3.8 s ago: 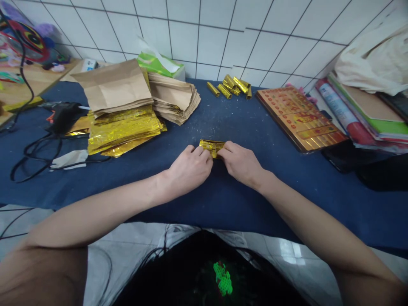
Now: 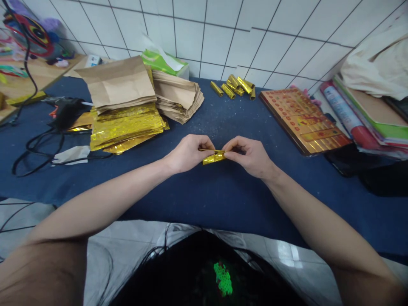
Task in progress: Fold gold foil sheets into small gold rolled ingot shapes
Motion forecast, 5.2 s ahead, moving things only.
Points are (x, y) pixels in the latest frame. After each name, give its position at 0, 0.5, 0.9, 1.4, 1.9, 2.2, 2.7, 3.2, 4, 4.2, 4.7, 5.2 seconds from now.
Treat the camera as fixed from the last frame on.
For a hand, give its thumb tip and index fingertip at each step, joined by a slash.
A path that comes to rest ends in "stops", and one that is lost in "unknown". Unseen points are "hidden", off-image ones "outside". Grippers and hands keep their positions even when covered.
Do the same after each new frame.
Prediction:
folded gold foil piece: (214, 157) (216, 155) (217, 148) (218, 148) (219, 150) (219, 151) (218, 150) (218, 148) (217, 142) stops
left hand: (214, 154)/(214, 155) (219, 154)/(216, 155) (222, 155)/(220, 148) (213, 145)/(215, 145) (213, 145)/(212, 151) (214, 146)/(212, 149) (214, 145)/(211, 148) (213, 142)/(209, 146) (209, 127)/(204, 140) (210, 130)/(203, 142) (215, 134)/(206, 144) (212, 131)/(207, 143)
right hand: (223, 154)/(224, 153) (225, 150)/(223, 145) (229, 146)/(227, 148) (226, 147)/(222, 149) (224, 148)/(222, 156) (226, 149)/(222, 158) (220, 153)/(223, 161) (222, 150)/(228, 165) (224, 145)/(231, 157) (223, 145)/(228, 159) (223, 146)/(228, 158) (226, 140)/(229, 155)

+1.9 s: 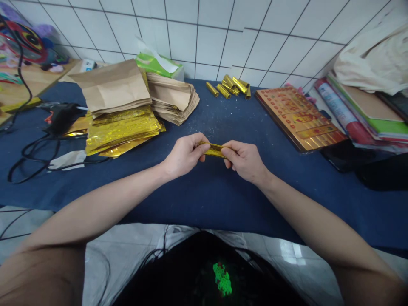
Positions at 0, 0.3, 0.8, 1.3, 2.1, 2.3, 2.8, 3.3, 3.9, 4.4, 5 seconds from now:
folded gold foil piece: (215, 150) (215, 151) (214, 150) (214, 148) (213, 142) (212, 143) (213, 145) (213, 143) (214, 158) (219, 152) (212, 163)
left hand: (209, 146)/(208, 152) (210, 146)/(208, 150) (210, 146)/(207, 149) (208, 142)/(205, 147) (205, 128)/(201, 141) (205, 131)/(200, 143) (211, 134)/(202, 145) (207, 131)/(203, 144) (214, 153)/(209, 163) (215, 149)/(210, 158) (221, 171)/(217, 173)
right hand: (220, 149)/(218, 156) (221, 149)/(219, 158) (216, 153)/(219, 161) (217, 150)/(224, 165) (220, 145)/(227, 157) (219, 146)/(225, 159) (219, 146)/(225, 158) (221, 140)/(226, 155) (216, 154)/(227, 164) (214, 156)/(224, 167) (214, 156)/(225, 168)

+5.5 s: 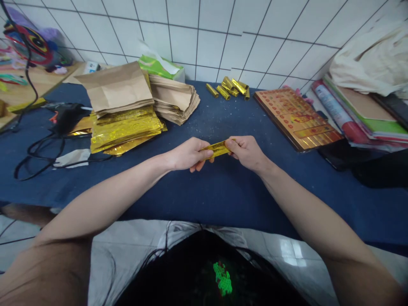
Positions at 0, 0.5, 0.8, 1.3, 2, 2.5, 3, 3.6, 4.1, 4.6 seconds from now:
folded gold foil piece: (219, 150) (209, 135) (209, 141) (210, 140) (209, 142) (209, 143) (211, 144) (210, 143) (211, 144) (208, 146)
left hand: (213, 154)/(211, 162) (197, 131)/(196, 139) (200, 132)/(200, 138) (201, 146)/(201, 147) (197, 146)/(199, 147) (197, 144)/(197, 143) (199, 143)/(201, 139) (199, 144)/(201, 146) stops
right hand: (225, 140)/(230, 155) (218, 139)/(217, 134) (222, 140)/(216, 139) (220, 144)/(217, 142) (220, 146)/(215, 147) (221, 146)/(215, 148) (214, 150)/(216, 155) (213, 150)/(212, 150) (216, 140)/(215, 141) (217, 145)/(215, 147)

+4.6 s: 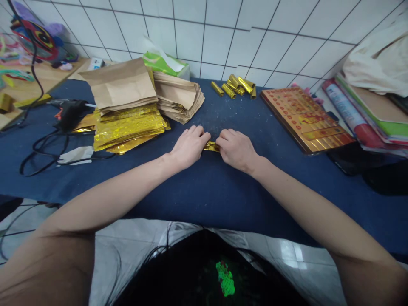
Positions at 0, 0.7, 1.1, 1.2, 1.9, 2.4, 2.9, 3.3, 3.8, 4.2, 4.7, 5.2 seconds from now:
left hand: (202, 142)/(204, 143) (203, 143)/(204, 145) (202, 144)/(204, 147) (203, 144)/(204, 147) (200, 153)/(199, 151) (200, 160)/(203, 153) (202, 160)/(203, 154) (207, 165)/(209, 148) stops
right hand: (221, 145)/(219, 147) (218, 148)/(217, 148) (220, 146)/(217, 146) (220, 146)/(217, 146) (223, 153)/(215, 149) (224, 155)/(212, 151) (223, 157)/(213, 148) (219, 159)/(212, 147) (214, 174)/(216, 150) (215, 173)/(217, 151) (221, 155)/(218, 147) (222, 157)/(217, 154)

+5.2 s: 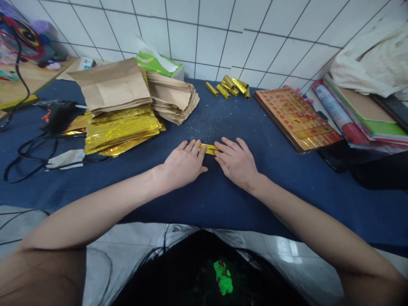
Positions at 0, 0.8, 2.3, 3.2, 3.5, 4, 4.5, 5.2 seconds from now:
folded gold foil piece: (210, 150) (207, 149) (207, 147) (210, 143) (209, 139) (211, 149) (206, 143) (206, 144)
left hand: (205, 167)/(205, 147) (204, 164)/(203, 147) (199, 146)/(195, 145) (201, 140)/(199, 140) (206, 140)/(209, 136) (204, 139)/(202, 145) (219, 152)/(211, 148) (210, 139)/(204, 148)
right hand: (218, 157)/(212, 154) (221, 161)/(209, 153) (218, 147)/(215, 149) (217, 142)/(218, 156) (217, 141)/(217, 154) (207, 155)/(216, 160) (212, 150)/(212, 161) (213, 148)/(215, 159)

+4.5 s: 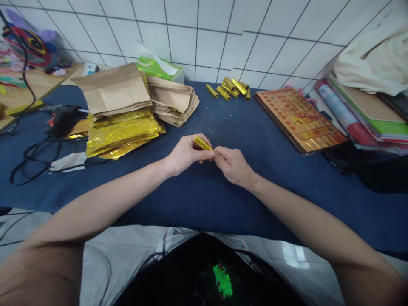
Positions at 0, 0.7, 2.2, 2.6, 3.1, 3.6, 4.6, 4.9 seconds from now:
folded gold foil piece: (205, 145) (205, 146) (212, 134) (213, 138) (217, 140) (225, 156) (214, 138) (215, 136)
left hand: (218, 155)/(210, 151) (209, 141)/(203, 150) (222, 136)/(215, 139) (219, 133)/(211, 136) (210, 131)/(211, 133) (223, 142)/(221, 145) (211, 125)/(202, 133) (212, 119)/(204, 137)
right hand: (211, 152)/(212, 163) (212, 150)/(214, 161) (209, 149)/(213, 157) (212, 148)/(218, 161) (221, 146)/(224, 149) (216, 146)/(219, 160) (217, 144)/(226, 160) (220, 144)/(229, 151)

